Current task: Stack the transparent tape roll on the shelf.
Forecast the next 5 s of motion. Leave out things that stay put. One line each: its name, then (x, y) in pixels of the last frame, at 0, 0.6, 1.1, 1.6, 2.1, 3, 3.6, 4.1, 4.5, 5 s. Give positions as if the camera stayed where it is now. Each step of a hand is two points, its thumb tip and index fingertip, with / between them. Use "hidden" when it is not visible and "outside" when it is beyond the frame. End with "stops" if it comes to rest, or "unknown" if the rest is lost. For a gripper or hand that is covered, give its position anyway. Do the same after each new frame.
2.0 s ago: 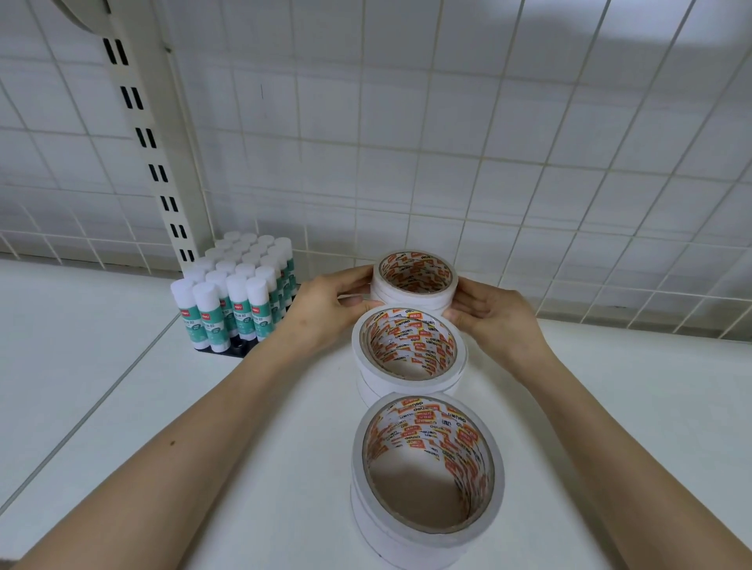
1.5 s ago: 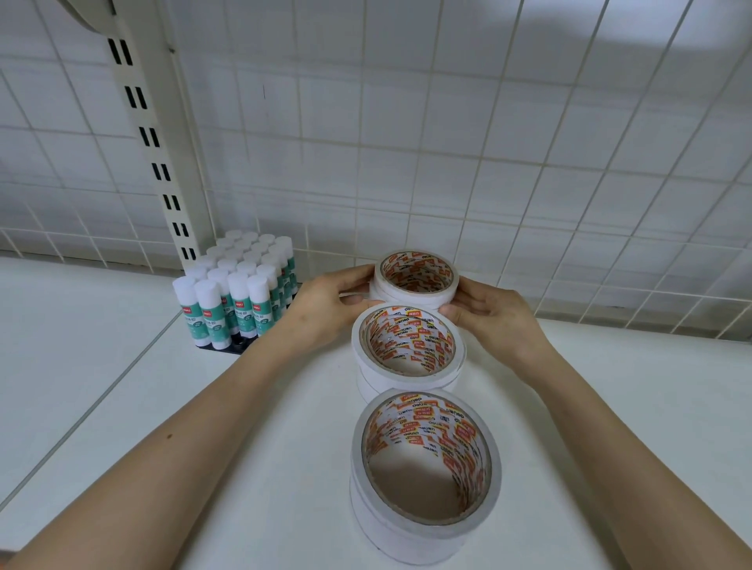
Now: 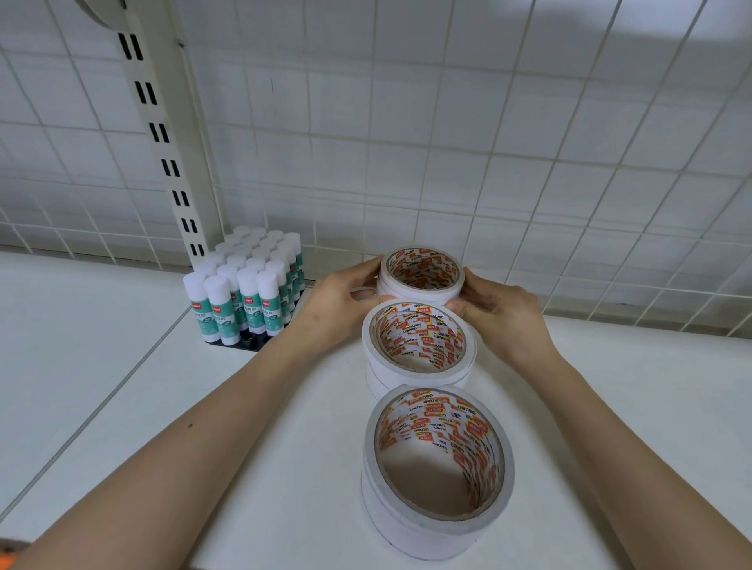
left hand: (399, 298)/(396, 255) (400, 276)/(397, 254) (399, 364)/(382, 290) (401, 376)/(399, 302) (406, 373)/(401, 302) (365, 287)/(362, 264) (384, 302)/(393, 274) (384, 303)/(388, 271) (386, 303)/(385, 278) (354, 314)/(361, 272)
right hand: (444, 301)/(445, 267) (442, 297)/(442, 263) (480, 380)/(466, 326) (463, 366)/(456, 316) (464, 367)/(454, 322) (483, 322)/(482, 285) (452, 310)/(451, 281) (446, 304)/(450, 279) (464, 301)/(463, 287) (498, 342)/(497, 304)

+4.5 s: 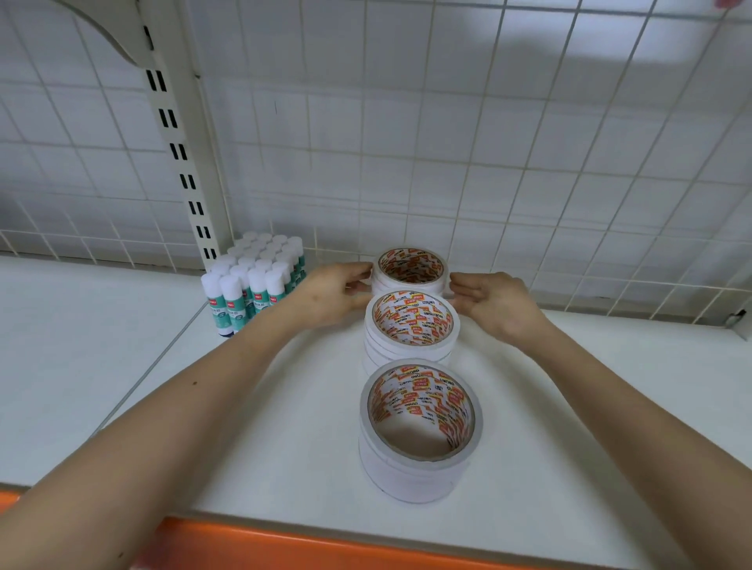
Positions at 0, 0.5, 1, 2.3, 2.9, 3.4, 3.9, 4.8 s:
left hand: (380, 297)/(379, 275) (350, 304)/(356, 269) (742, 389)/outside outside outside outside outside outside
right hand: (448, 294)/(448, 282) (474, 326)/(475, 295) outside outside outside outside outside outside

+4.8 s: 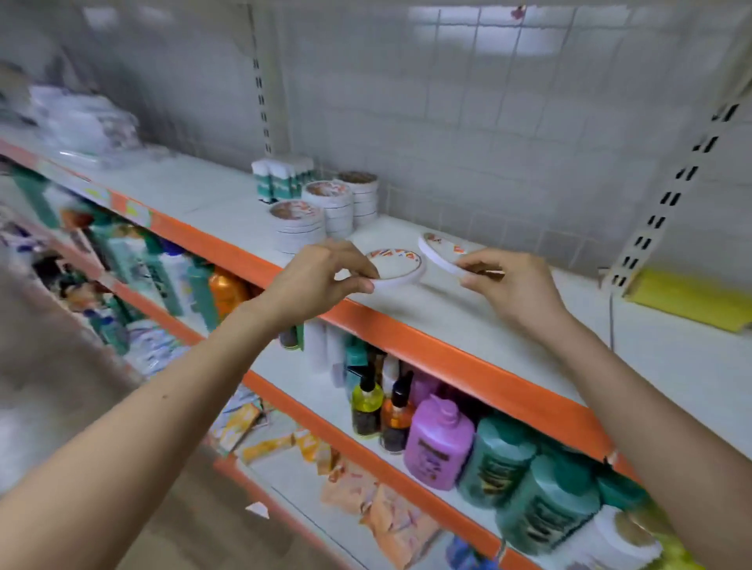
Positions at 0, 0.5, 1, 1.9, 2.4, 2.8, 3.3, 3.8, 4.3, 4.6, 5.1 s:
thin white tape roll: (452, 255) (340, 201) (347, 168) (337, 161) (330, 161) (330, 161) (330, 161) (349, 172) stops
thin white tape roll: (389, 267) (269, 203) (293, 159) (310, 165) (317, 183) (322, 186) stops
left hand: (372, 284)/(371, 277) (259, 217)/(262, 214) (280, 171)/(285, 171) (297, 172)/(306, 172) (305, 193)/(314, 190) (305, 193)/(318, 173) (308, 184)/(319, 163) (335, 177)/(344, 171) (337, 180)/(347, 169) (334, 173)/(344, 166) (386, 178)/(406, 163)
right hand: (459, 279)/(449, 264) (353, 215)/(347, 204) (363, 180)/(360, 171) (350, 181)/(351, 173) (354, 191)/(356, 182) (326, 200)/(346, 182) (330, 190)/(351, 179) (361, 177)/(376, 183) (357, 187)/(368, 187) (360, 188)/(376, 185) (414, 206)/(429, 197)

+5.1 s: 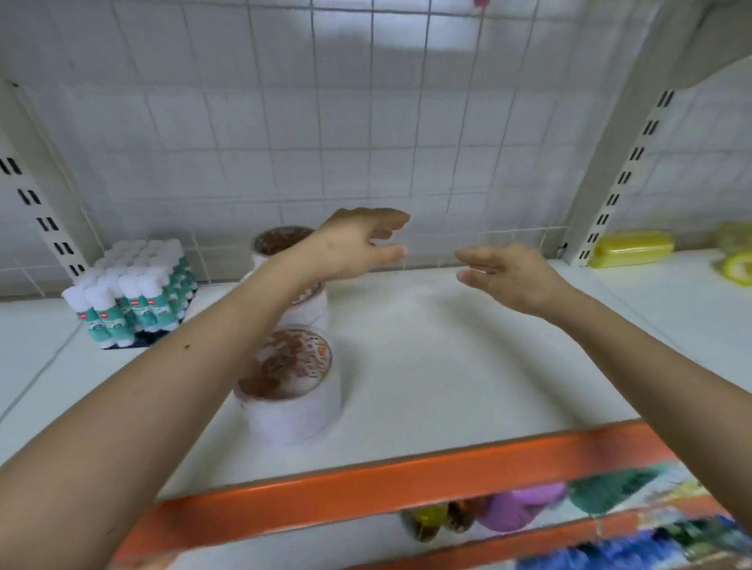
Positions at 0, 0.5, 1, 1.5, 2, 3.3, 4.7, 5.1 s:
thin white tape roll: hidden outside outside outside outside (678, 469) (286, 374) (291, 371)
thin white tape roll: hidden outside outside outside outside (646, 352) (283, 365) (287, 359)
left hand: (410, 247)/(408, 215) outside outside outside outside (638, 511)/(607, 484) (285, 400)/(244, 313) (278, 401)/(249, 317)
right hand: (455, 271)/(450, 248) outside outside outside outside (660, 360)/(631, 354) (322, 383)/(301, 368) (315, 384)/(325, 306)

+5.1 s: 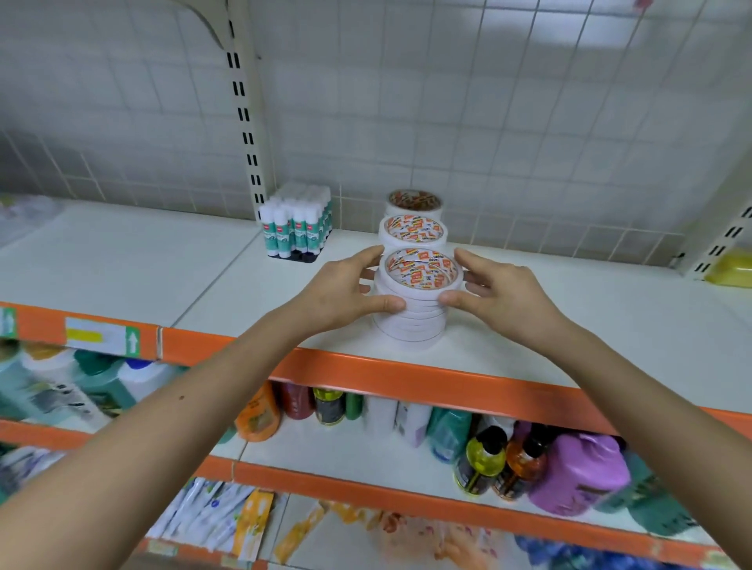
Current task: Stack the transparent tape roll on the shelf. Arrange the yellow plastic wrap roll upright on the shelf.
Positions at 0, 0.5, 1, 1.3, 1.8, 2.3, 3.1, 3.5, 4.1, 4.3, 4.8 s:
left hand: (405, 302)/(390, 242) (408, 302)/(399, 250) (404, 299)/(394, 248) (406, 296)/(386, 237) (408, 294)/(401, 249) (408, 295)/(402, 251) (695, 336)/(687, 274) outside outside outside outside
right hand: (436, 294)/(450, 243) (429, 293)/(439, 259) (427, 303)/(443, 249) (428, 297)/(451, 256) (429, 296)/(457, 253) (429, 297)/(462, 255) (718, 346)/(707, 304) outside outside outside outside

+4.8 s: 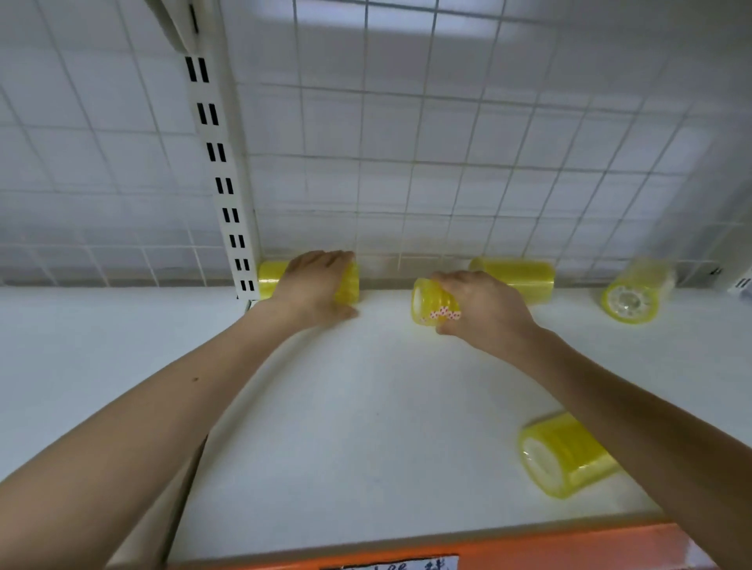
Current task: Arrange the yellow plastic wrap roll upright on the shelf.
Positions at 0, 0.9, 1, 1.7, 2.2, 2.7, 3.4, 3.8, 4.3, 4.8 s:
yellow wrapped roll: (309, 281) (238, 318) (197, 325) outside outside outside outside outside stops
yellow wrapped roll with red print: (461, 301) (379, 303) (350, 304) (120, 320) (138, 312) (138, 312) (138, 312) (135, 304) outside outside
left hand: (360, 308)/(353, 246) (278, 331)/(277, 261) (237, 337)/(234, 263) outside outside outside outside outside outside outside
right hand: (432, 321)/(428, 265) (355, 337)/(344, 268) (321, 340)/(310, 270) (20, 357)/(16, 282) outside outside outside (29, 342)/(39, 270) outside outside

